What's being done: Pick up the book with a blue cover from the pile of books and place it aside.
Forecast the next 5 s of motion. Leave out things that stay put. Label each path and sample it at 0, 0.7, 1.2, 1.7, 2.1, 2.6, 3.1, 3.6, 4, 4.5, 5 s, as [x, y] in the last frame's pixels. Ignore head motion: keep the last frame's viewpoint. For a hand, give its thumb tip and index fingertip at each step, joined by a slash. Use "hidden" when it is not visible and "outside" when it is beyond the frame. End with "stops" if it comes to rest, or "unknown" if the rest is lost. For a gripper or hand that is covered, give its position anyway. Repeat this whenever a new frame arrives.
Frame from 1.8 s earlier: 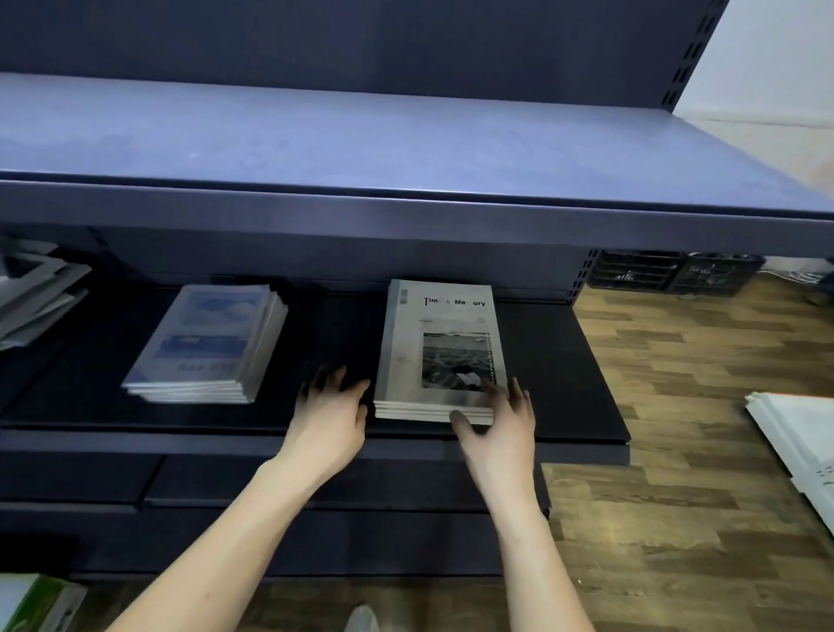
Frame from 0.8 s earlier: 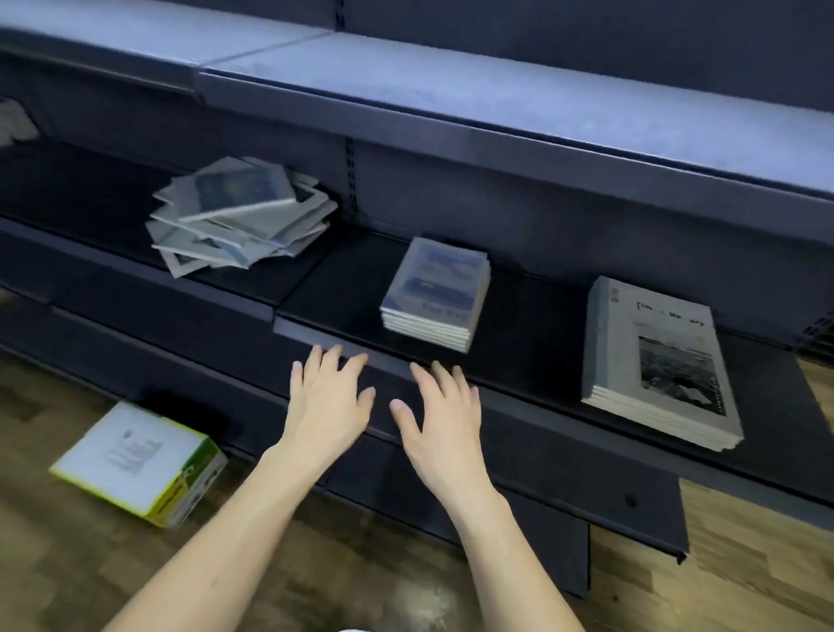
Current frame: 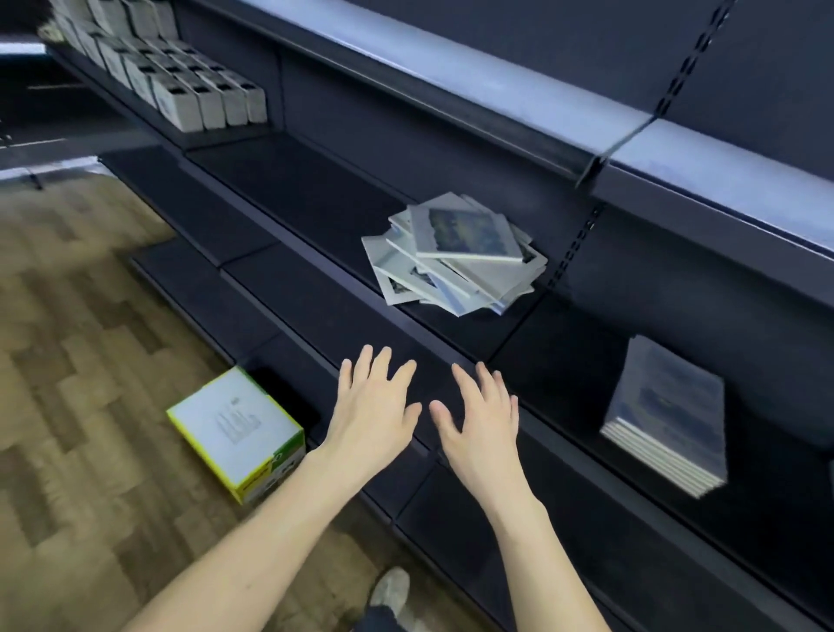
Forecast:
blue starry-sky book: [465, 233] [465, 233] [461, 230] [459, 264] [477, 314] [526, 379] [602, 486] [645, 530] [670, 492] [676, 432] [677, 406]
left hand: [418, 394]/[412, 348] [400, 275]/[398, 250] [401, 245]/[406, 218] [420, 262]/[425, 242] [428, 277]/[441, 264] [458, 323]/[482, 300] [525, 409]/[558, 383] [574, 461]/[602, 427] [593, 436]/[614, 409] [606, 399]/[619, 375] [623, 382]/[630, 359]
right hand: [437, 400]/[455, 362] [421, 255]/[445, 239] [429, 243]/[437, 248] [447, 272]/[466, 279] [470, 325]/[480, 321] [519, 403]/[529, 387] [606, 534]/[622, 512] [681, 606]/[698, 577] [719, 560]/[727, 528] [738, 473]/[738, 456] [740, 430]/[731, 427]

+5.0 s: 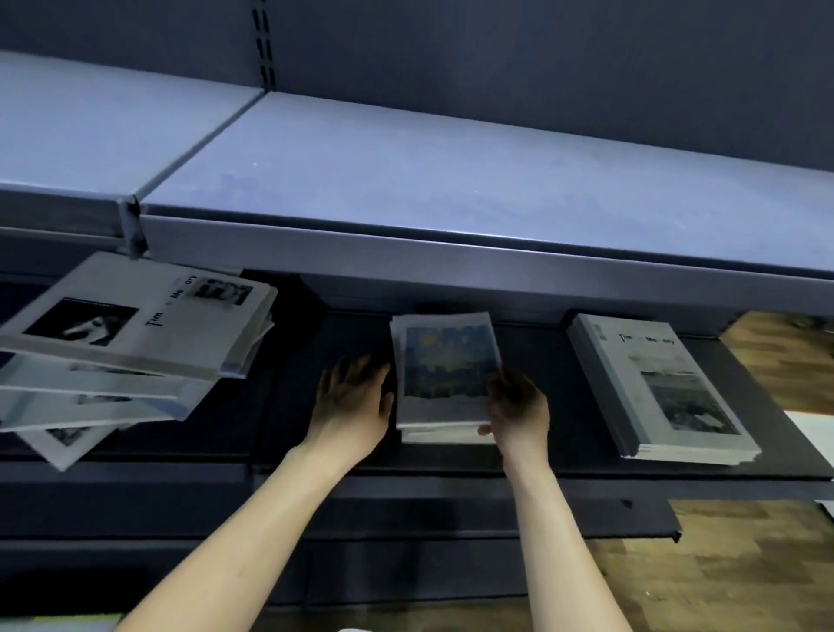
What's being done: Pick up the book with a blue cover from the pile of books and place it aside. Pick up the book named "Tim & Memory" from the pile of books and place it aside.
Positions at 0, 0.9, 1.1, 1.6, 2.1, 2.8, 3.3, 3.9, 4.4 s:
white Tim & Memory book with two small photos: [143, 314] [143, 314] [143, 314] [143, 314] [143, 314] [143, 314] [159, 324] [176, 353] [167, 382]
left hand: [389, 388]/[387, 356] [375, 411]/[364, 372] [346, 441]/[332, 391] [248, 485]/[231, 435] [93, 498]/[79, 443] [45, 438]/[45, 390] [68, 389]/[65, 355] [58, 370]/[60, 324] [47, 399]/[56, 345]
right hand: [494, 373]/[488, 371] [442, 394]/[463, 366] [380, 426]/[399, 384] [278, 482]/[294, 426] [126, 498]/[151, 437] [122, 395]/[145, 352] [140, 415]/[153, 367] [135, 391]/[236, 360] [149, 432]/[163, 427]

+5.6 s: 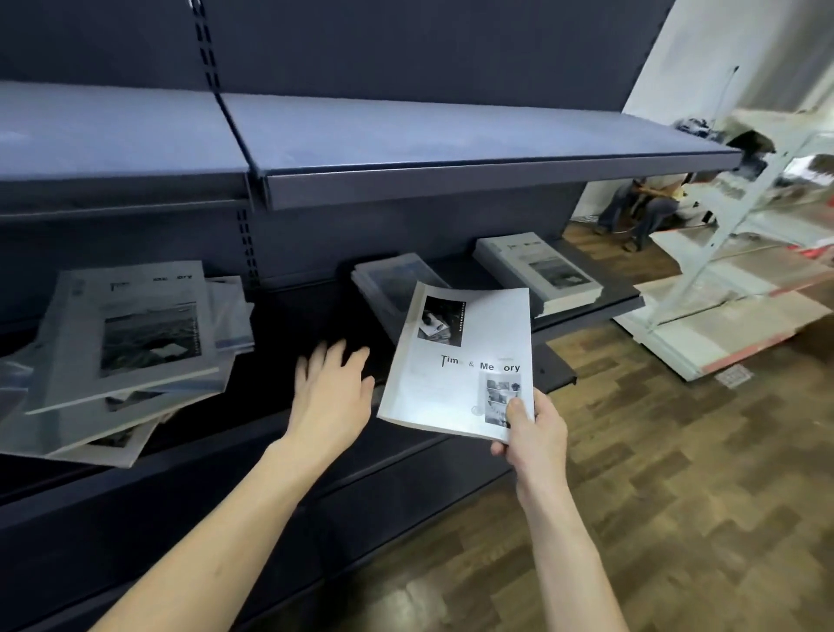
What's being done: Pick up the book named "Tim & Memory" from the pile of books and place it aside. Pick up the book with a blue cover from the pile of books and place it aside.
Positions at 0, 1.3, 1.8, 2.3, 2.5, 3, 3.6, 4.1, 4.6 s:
white Tim & Memory book with two small photos: [461, 361] [596, 334] [569, 305] [564, 286] [563, 276] [546, 269] [532, 271] stops
left hand: [366, 373]/[363, 340] [538, 331]/[531, 312] [529, 305]/[518, 290] [537, 293]/[522, 280] [538, 295]/[521, 282] [528, 283]/[512, 272] [525, 279]/[508, 270] [528, 304]/[508, 292] [509, 339]/[477, 322]
right hand: [516, 400]/[505, 387] [646, 362]/[636, 351] [618, 320]/[609, 313] [617, 283]/[607, 279] [613, 272]/[609, 269] [587, 263]/[591, 269] [571, 278]/[582, 266] [566, 292]/[548, 280] [532, 329]/[512, 306]

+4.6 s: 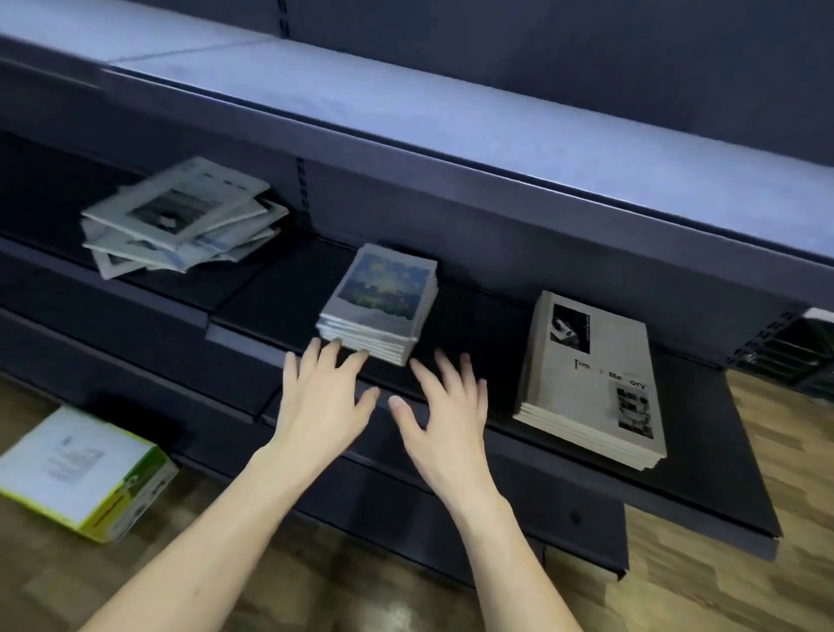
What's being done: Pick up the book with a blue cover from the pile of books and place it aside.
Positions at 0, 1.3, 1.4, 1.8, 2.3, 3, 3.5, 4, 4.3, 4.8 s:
Tim & Memory book with large seascape photo: [177, 201] [177, 201] [177, 201] [187, 204] [193, 205] [179, 230] [189, 253] [211, 322] [237, 394] [278, 571]
left hand: [376, 386]/[365, 345] [49, 309]/[40, 276] [58, 291]/[51, 260] [94, 252]/[87, 223] [102, 232]/[90, 194] [93, 246]/[112, 215] [120, 259]/[148, 231] [155, 313]/[193, 280] [179, 364]/[225, 328] [226, 479]/[278, 426]
right hand: [396, 393]/[411, 355] [79, 283]/[110, 261] [100, 263]/[131, 244] [164, 238]/[200, 231] [170, 236]/[201, 232] [159, 260]/[178, 248] [169, 294]/[189, 283] [186, 385]/[215, 371] [208, 475]/[243, 459] outside

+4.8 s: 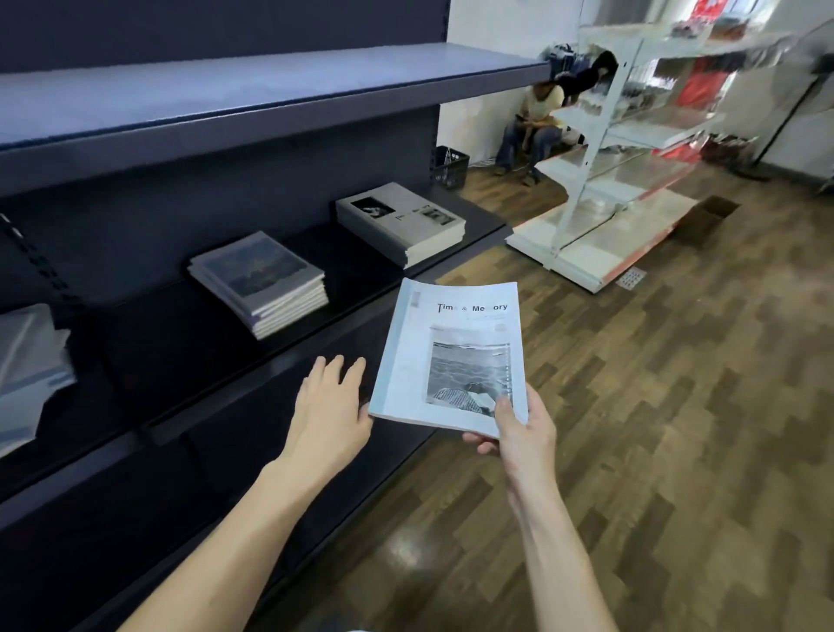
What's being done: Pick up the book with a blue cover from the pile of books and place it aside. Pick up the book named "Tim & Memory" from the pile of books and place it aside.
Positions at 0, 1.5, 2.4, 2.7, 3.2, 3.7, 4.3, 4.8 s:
Tim & Memory book with large seascape photo: [452, 356] [442, 249] [400, 231] [393, 234] [382, 235] [381, 235] [381, 224] [381, 224]
left hand: [367, 398]/[354, 348] [411, 267]/[394, 244] [408, 247]/[392, 232] [407, 232]/[386, 224] [399, 233]/[381, 229] [404, 240]/[381, 231] [405, 264]/[377, 256] [347, 328]/[306, 307]
right hand: [500, 398]/[498, 376] [489, 243]/[482, 236] [454, 228]/[450, 190] [446, 228]/[439, 207] [437, 224]/[432, 211] [442, 220]/[437, 208] [416, 248]/[396, 230] [355, 307]/[326, 284]

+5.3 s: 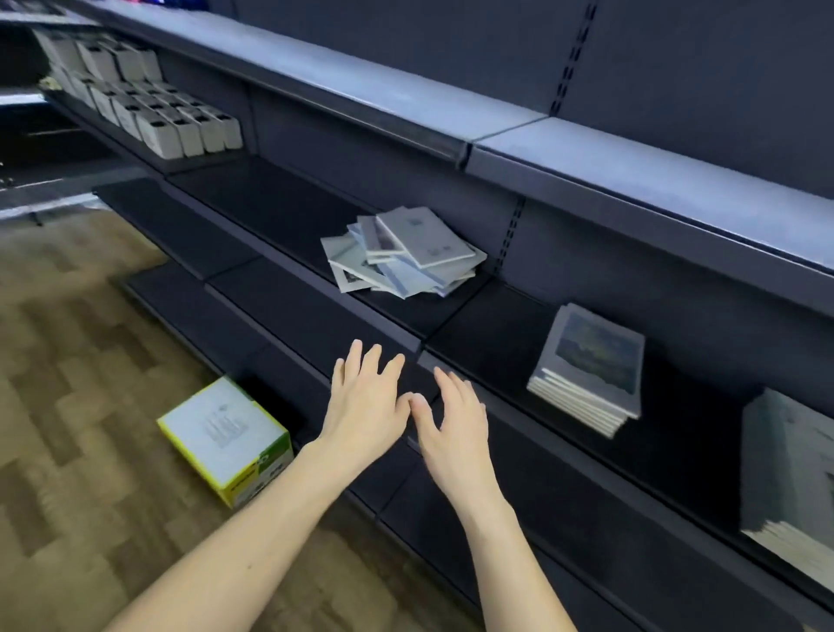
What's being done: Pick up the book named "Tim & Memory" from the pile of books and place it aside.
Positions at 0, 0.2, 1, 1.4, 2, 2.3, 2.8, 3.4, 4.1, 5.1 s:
blue cloud-cover book with pale back: [425, 236] [425, 236] [425, 236] [433, 243] [434, 244] [435, 227] [419, 228] [423, 249] [410, 262] [439, 317]
small book with purple sunset cover: [378, 238] [378, 238] [378, 238] [378, 238] [378, 238] [378, 238] [378, 238] [378, 258] [373, 278] hidden
left hand: [405, 385]/[398, 343] [356, 360]/[345, 324] [366, 263]/[365, 244] [368, 250]/[373, 228] [372, 258]/[386, 232] [375, 263]/[387, 238] [387, 209]/[388, 218] [385, 224]/[397, 215] [378, 245]/[377, 241] [398, 277]/[414, 271]
right hand: [419, 392]/[436, 364] [375, 372]/[391, 347] [390, 267]/[411, 246] [403, 270]/[429, 247] [414, 262]/[434, 245] [418, 237]/[428, 243] [414, 227]/[414, 226] [374, 250]/[383, 257] [400, 260]/[415, 261] [410, 332]/[430, 330]

